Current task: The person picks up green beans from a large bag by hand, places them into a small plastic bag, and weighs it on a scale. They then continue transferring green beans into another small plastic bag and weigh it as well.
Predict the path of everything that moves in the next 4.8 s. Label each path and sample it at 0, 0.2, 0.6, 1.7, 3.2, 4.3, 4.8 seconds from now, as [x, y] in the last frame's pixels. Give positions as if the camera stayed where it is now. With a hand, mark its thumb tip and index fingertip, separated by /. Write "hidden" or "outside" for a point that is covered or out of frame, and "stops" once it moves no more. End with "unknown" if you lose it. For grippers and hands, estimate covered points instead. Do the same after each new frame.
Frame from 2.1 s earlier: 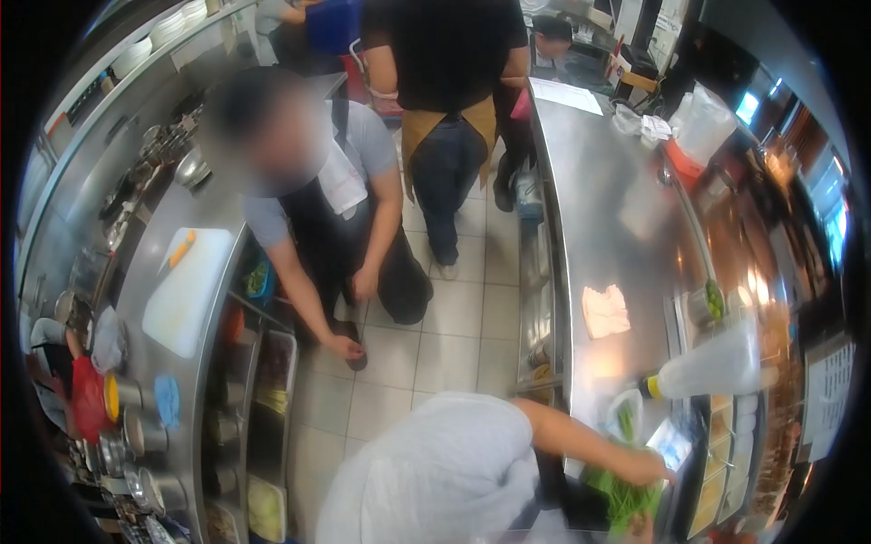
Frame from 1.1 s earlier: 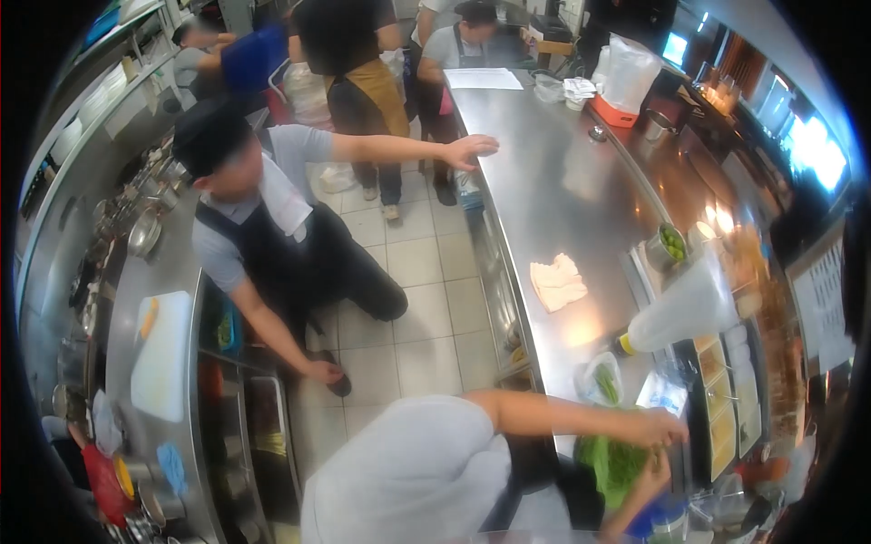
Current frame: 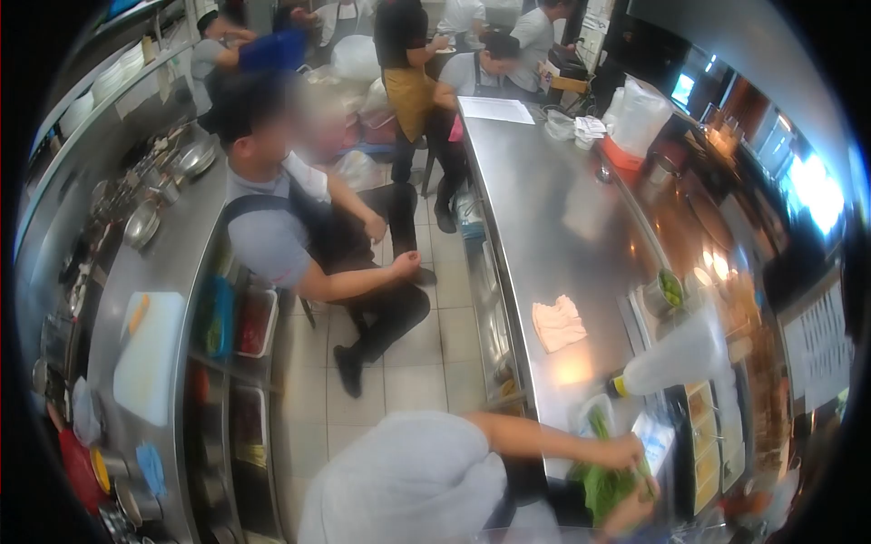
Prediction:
handful of green beans: [645, 476] [644, 481] [639, 487] [638, 493] [637, 491] [649, 495] [647, 493]
left hand: [631, 467]/[632, 465] [631, 469]/[633, 466] [640, 466]/[641, 465] [640, 479]/[642, 476] [624, 482]/[622, 478] [625, 484]/[624, 482] [648, 476]/[641, 474]
right hand: [641, 481]/[647, 478] [643, 483]/[647, 481] [644, 493]/[643, 493] [634, 487]/[641, 480] [624, 489]/[634, 484] [651, 494]/[664, 490] [642, 495]/[653, 479]

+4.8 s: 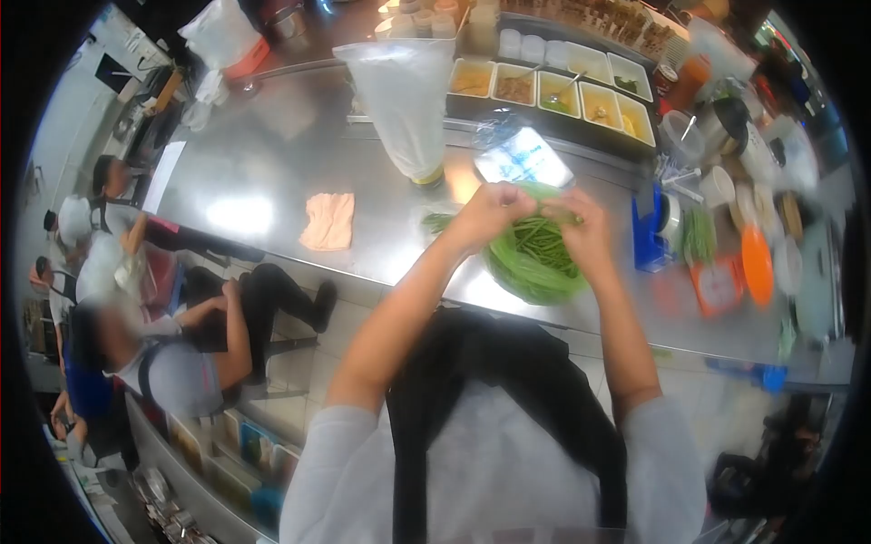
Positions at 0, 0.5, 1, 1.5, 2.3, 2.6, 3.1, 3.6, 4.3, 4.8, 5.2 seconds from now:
handful of green beans: [561, 215] [592, 213] [593, 213] [571, 224] [611, 203] [596, 231] [583, 219] [576, 216] [602, 214] [581, 214] [590, 213]
left hand: [534, 206]/[529, 210] [542, 235]/[530, 219] [526, 239]/[525, 238] [532, 219]/[533, 215] [551, 218]/[556, 213] [536, 225]/[536, 224] [531, 226]/[531, 225] [547, 201]/[546, 197] [548, 227]/[548, 218] [545, 206]/[544, 202] [536, 217]/[533, 207]
right hand: [560, 221]/[545, 200] [574, 204]/[567, 203] [570, 204]/[568, 203] [558, 224]/[557, 213] [594, 192]/[591, 192] [608, 201]/[600, 204] [562, 217]/[563, 212] [549, 224]/[550, 208] [576, 206]/[576, 203] [555, 210]/[557, 202] [575, 203]/[574, 204]

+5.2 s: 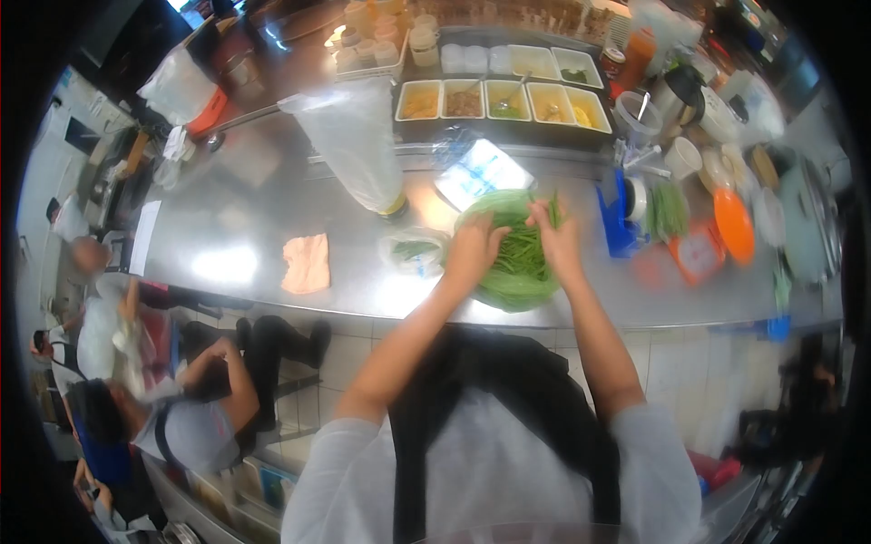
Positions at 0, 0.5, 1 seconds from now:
handful of green beans: [551, 214] [552, 207] [522, 228]
left hand: [499, 228]/[495, 218] [488, 245]/[487, 241] [492, 243]/[493, 238]
right hand: [535, 207]/[534, 208] [538, 199]/[536, 202] [514, 233]/[508, 221]

